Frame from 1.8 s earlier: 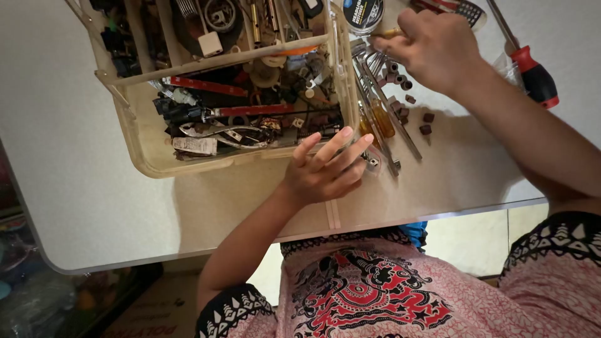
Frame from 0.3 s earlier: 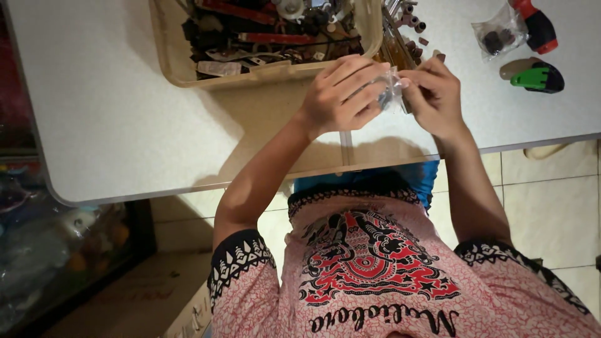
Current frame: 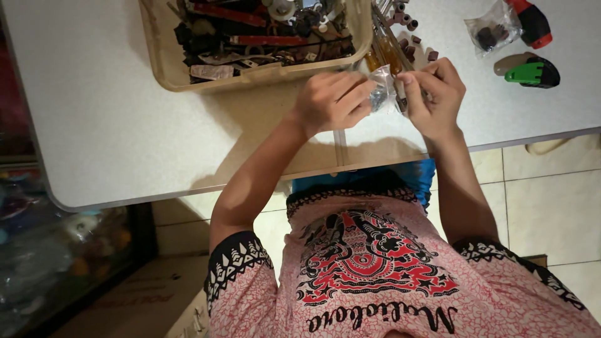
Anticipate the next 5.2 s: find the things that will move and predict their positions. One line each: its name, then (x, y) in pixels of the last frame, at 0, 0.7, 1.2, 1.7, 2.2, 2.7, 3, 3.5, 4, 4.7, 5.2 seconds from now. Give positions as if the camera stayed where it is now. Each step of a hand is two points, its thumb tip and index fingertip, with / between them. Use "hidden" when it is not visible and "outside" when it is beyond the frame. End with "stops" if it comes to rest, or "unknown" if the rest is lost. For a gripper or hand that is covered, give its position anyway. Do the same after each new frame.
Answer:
clear plastic bag of small metal parts: (379, 90) (384, 90) (376, 92) (381, 102) (380, 101) (375, 100) (374, 99) (375, 98) (345, 88) (350, 91) (345, 80)
left hand: (368, 95)/(371, 82) (372, 107)/(379, 97) (375, 111)/(385, 99) (377, 92)/(406, 74) (370, 97)/(389, 77) (371, 81)/(376, 69) (370, 77)/(371, 67) (365, 88)/(370, 79) (304, 90)/(305, 82) (320, 91)/(317, 95) (302, 79)/(307, 89)
right hand: (405, 76)/(404, 73) (395, 95)/(396, 79) (394, 90)/(397, 84) (395, 93)/(391, 90) (393, 114)/(396, 97) (392, 112)/(389, 104) (391, 111)/(392, 105) (384, 94)/(387, 95) (379, 83)/(379, 87) (382, 85)/(382, 88) (389, 71)/(387, 73)

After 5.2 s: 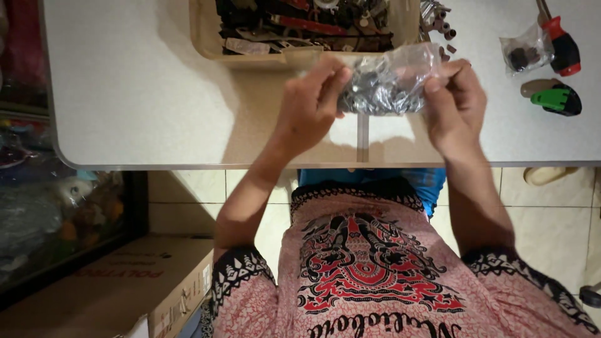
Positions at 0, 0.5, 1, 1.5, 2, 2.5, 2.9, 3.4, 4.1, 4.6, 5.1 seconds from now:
clear plastic bag of small metal parts: (388, 83) (365, 15) (363, 25) (384, 18) stops
green and black hex key holder: (557, 100) (557, 100) (557, 100) (557, 100) (557, 100) outside (562, 114) (475, 108) (441, 100) (436, 97) (434, 99)
large steel hex key: (443, 66) (443, 66) (443, 66) (443, 66) (443, 66) (443, 66) (443, 66) (443, 66) (443, 66) (443, 66) (458, 44)
left hand: (344, 74)/(346, 85) outside (338, 9)/(322, 16) (438, 124)/(432, 117) (452, 140)/(475, 135) (456, 145)/(471, 138) (482, 138)/(506, 95) (465, 130)/(473, 94) (433, 106)/(433, 99) (430, 107)/(434, 102) (419, 112)/(429, 113)
right hand: (433, 81)/(430, 83) (406, 16)/(413, 14) (402, 30)/(405, 23) (504, 77)/(513, 62) (516, 100)/(576, 73) (574, 136)/outside (536, 134)/(555, 120) (468, 125)/(500, 117) (436, 118)/(447, 106) (453, 110)/(454, 102) (438, 108)/(450, 84)

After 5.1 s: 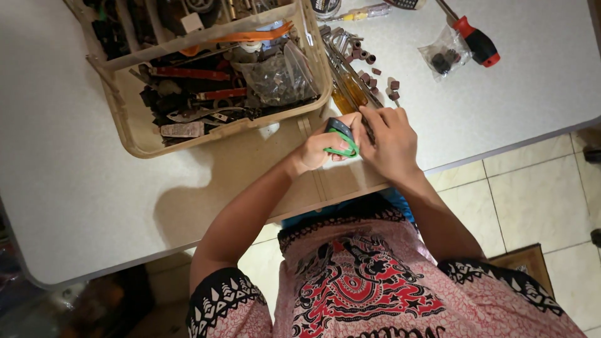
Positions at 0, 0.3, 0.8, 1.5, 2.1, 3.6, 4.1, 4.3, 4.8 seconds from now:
green and black hex key holder: (342, 138) (343, 138) (347, 137) (346, 136) (353, 131) (352, 130) (351, 140) (351, 145) (355, 152)
large steel hex key: (344, 89) (343, 85) (345, 82) (350, 79) (371, 84) (414, 68) (414, 71) (426, 74) (426, 74)
small screwdriver with amber handle: (338, 97) (338, 97) (338, 97) (338, 97) (338, 97) (338, 97) (338, 97) (338, 97) (360, 92)
left hand: (342, 145)/(353, 141) (340, 148)/(350, 142) (341, 147)/(352, 140) (339, 148)/(349, 141) (343, 145)/(353, 136) (342, 129)/(365, 125) (349, 145)/(358, 151) (348, 146)/(353, 152) (345, 156)/(350, 159)
right hand: (362, 131)/(363, 110) (360, 128)/(366, 115) (360, 122)/(365, 107) (380, 120)/(376, 106) (399, 112)/(398, 103) (438, 107)/(438, 98) (432, 105)/(437, 92) (388, 112)/(387, 97) (357, 109)/(358, 94)

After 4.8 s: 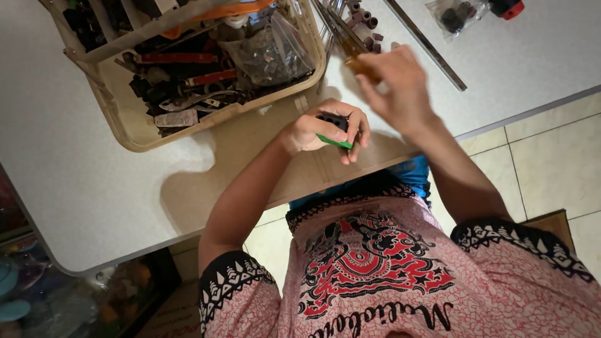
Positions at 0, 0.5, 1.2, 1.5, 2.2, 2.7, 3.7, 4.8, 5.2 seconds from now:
small screwdriver with amber handle: (356, 64) (425, 60) (424, 64) stops
left hand: (338, 136)/(345, 139) (339, 132)/(346, 137) (343, 128)/(349, 135) (346, 130)/(352, 135) (346, 132)/(351, 137) (349, 129)/(353, 135) (349, 125)/(350, 132) (343, 124)/(349, 131) (343, 122)/(349, 131)
right hand: (355, 83)/(354, 66) (429, 78)/(435, 63) (367, 59)/(365, 47) (344, 72)/(331, 51) (355, 70)/(344, 56) (374, 59)/(358, 52) (374, 62)/(339, 44) (355, 39)/(333, 10) (347, 36)/(342, 21)

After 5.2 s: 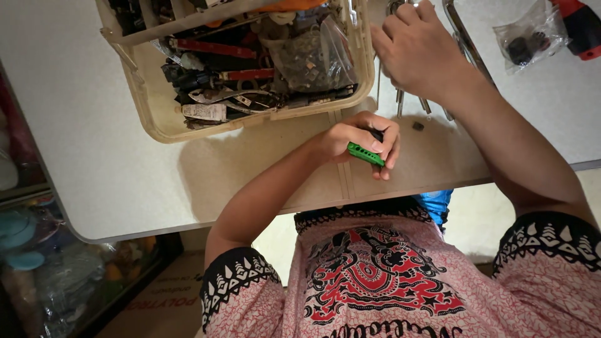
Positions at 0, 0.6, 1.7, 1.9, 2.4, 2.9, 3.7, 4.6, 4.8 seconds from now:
green and black hex key holder: (367, 149) (364, 150) (363, 149) (366, 143) (373, 137) (374, 136) (372, 135) (370, 136) (371, 140)
thin steel hex key: hidden hidden hidden (427, 67) (423, 93) (417, 108) (399, 115) (393, 118) (390, 127)
left hand: (376, 146)/(379, 155) (375, 146)/(376, 152) (373, 144)/(374, 151) (378, 136)/(379, 145) (386, 119)/(395, 124) (387, 113)/(399, 120) (384, 109)/(399, 117) (384, 109)/(398, 110) (387, 113)/(398, 104)
right hand: (389, 51)/(387, 36) (399, 44)/(381, 21) (412, 53)/(405, 43) (447, 55)/(436, 41) (474, 79)/(460, 75) (442, 84)/(438, 85) (421, 96)/(420, 87) (416, 90)/(415, 87) (414, 99)/(411, 103)

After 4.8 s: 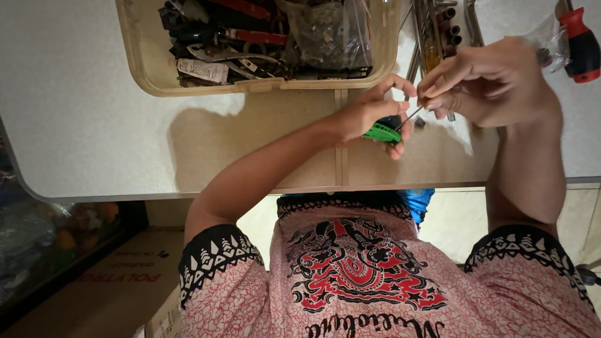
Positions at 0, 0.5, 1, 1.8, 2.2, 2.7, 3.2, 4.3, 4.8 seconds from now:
green and black hex key holder: (383, 130) (387, 133) (386, 135) (385, 120) (390, 119) (388, 119) (389, 117) (387, 118) (385, 125)
thin steel hex key: (409, 116) (409, 125) (403, 127) (400, 113) (401, 126) (399, 127) (401, 123) (394, 145) (384, 152)
left hand: (405, 103)/(415, 97) (407, 110)/(416, 85) (408, 106)/(423, 92) (394, 80)/(416, 104) (391, 80)/(415, 97) (384, 76)/(410, 92) (382, 75)/(408, 85) (382, 78)/(409, 91) (388, 76)/(412, 107)
right hand: (439, 92)/(436, 94) (439, 114)/(435, 108) (420, 120)/(414, 117) (414, 107)/(410, 97) (417, 149)/(412, 93) (408, 154)/(414, 85) (411, 130)/(429, 85) (420, 111)/(420, 112) (431, 47)/(429, 37)

